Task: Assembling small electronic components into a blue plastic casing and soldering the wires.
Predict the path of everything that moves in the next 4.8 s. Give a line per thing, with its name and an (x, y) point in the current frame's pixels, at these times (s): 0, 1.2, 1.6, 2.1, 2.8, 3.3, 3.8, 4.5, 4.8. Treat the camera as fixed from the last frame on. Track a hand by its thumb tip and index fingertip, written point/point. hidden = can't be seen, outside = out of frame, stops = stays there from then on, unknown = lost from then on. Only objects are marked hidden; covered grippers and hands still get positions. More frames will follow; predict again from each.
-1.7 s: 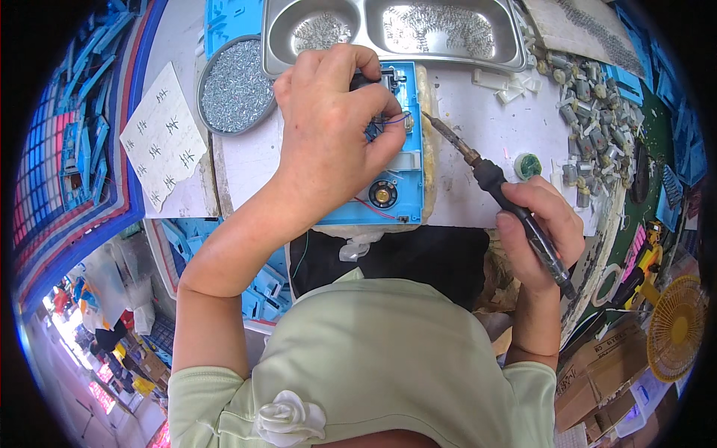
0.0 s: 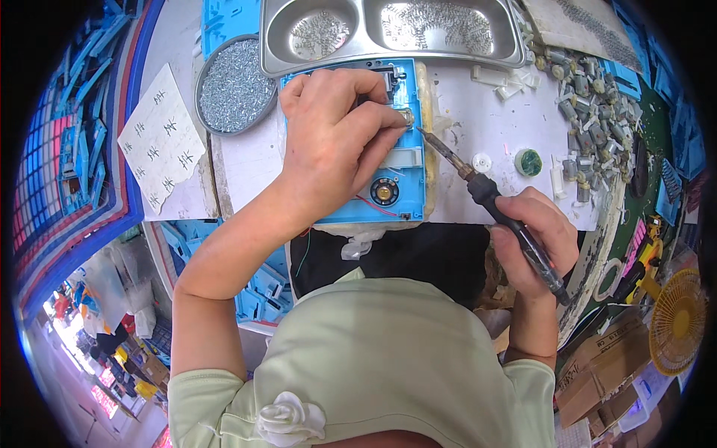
black soldering iron: (492, 202) (489, 200) (485, 198) (486, 206) (524, 191) (505, 198) (483, 202) (489, 198) (491, 198)
thin blue wire: (408, 127) (405, 127) (404, 127) (404, 127) (370, 123) stops
left hand: (386, 133)/(395, 119) (385, 134)/(391, 120) (386, 135)/(389, 123) (387, 135)/(389, 124) (346, 133)/(351, 108) (385, 136)/(390, 123) stops
right hand: (490, 226)/(503, 199) (486, 222)/(499, 198) (484, 222)/(495, 197) (484, 226)/(492, 212) (518, 218)/(536, 196) (503, 222)/(519, 202) (483, 225)/(494, 207) (488, 223)/(499, 202) (490, 223)/(501, 202)

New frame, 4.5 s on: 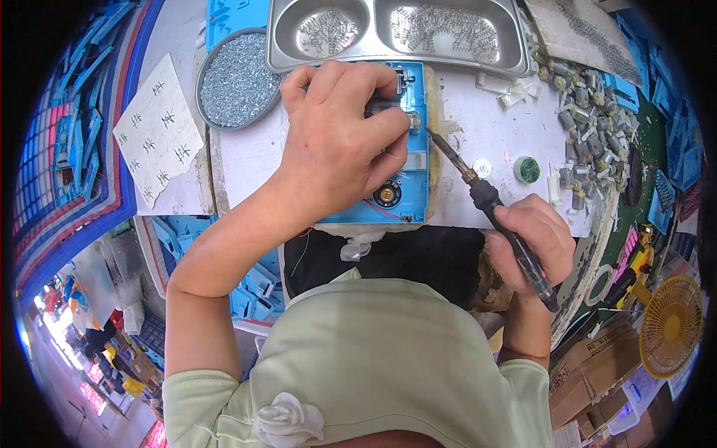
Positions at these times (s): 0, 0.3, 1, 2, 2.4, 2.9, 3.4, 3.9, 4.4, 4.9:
black soldering iron: (491, 204) (492, 204) (496, 209) (512, 192) (493, 179) (471, 156) (397, 60) (398, 56) (471, 90) (454, 169)
thin red wire: hidden hidden hidden (330, 101) (332, 103) (317, 100) (364, 103) (364, 101) (364, 109) (351, 106)
left hand: (388, 138)/(396, 126) (387, 138)/(396, 126) (385, 141)/(393, 128) (334, 146)/(353, 125) (334, 150)/(348, 134) (296, 113)/(297, 105) (357, 111)/(362, 104) (355, 110)/(359, 106) (356, 121)/(350, 111) (346, 112)/(339, 105)
right hand: (488, 228)/(501, 207) (490, 227)/(503, 208) (491, 231)/(506, 214) (508, 218)/(526, 196) (492, 206)/(507, 183) (470, 188)/(485, 155) (385, 108)/(384, 37) (376, 98)/(379, 30) (436, 129)/(464, 85) (447, 190)/(457, 169)

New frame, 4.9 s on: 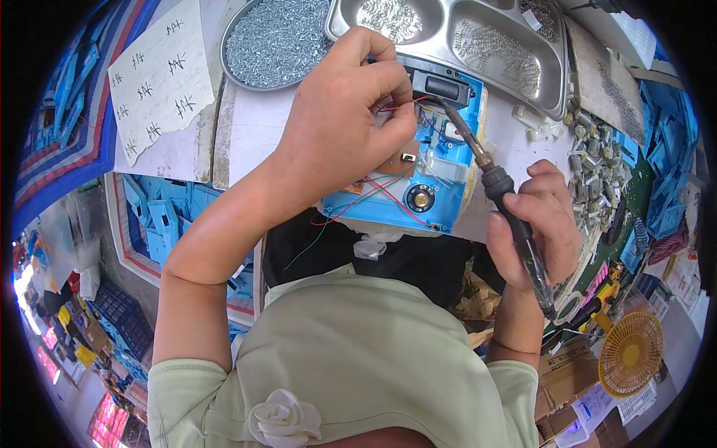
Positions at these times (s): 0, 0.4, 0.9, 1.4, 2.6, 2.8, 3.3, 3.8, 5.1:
black soldering iron: (502, 193) (492, 185) (498, 191) (496, 187) (516, 203) (523, 208) (545, 211) (546, 212) (497, 241)
thin white wire: (383, 185) (383, 185) (383, 185) (383, 185) (383, 185) (383, 185) hidden hidden (422, 183)
left hand: (400, 106)/(396, 97) (398, 104)/(395, 95) (398, 104)/(395, 96) (400, 106)/(395, 98) (403, 102)/(395, 97) (403, 103)/(393, 97) (422, 136)/(427, 122) (414, 174)/(437, 168) (403, 182)/(418, 172)
right hand: (486, 208)/(510, 195) (477, 200)/(495, 186) (483, 206)/(499, 194) (486, 201)/(499, 187) (500, 221)/(523, 206) (506, 225)/(530, 210) (526, 226)/(555, 216) (534, 224)/(563, 210) (496, 259)/(506, 239)

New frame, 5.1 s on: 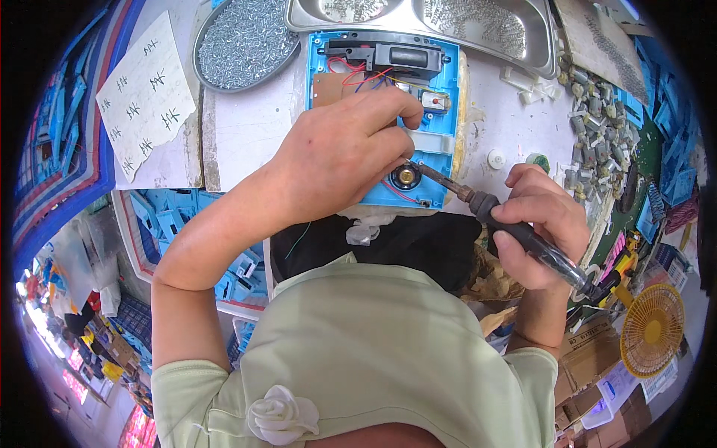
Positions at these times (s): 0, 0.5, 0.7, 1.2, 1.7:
black soldering iron: (495, 214) (500, 217) (510, 217) (533, 212) (504, 223)
right hand: (497, 234)/(503, 211) (504, 237)/(511, 214) (512, 240)/(522, 215) (532, 237)/(548, 212) (503, 243)/(513, 220)

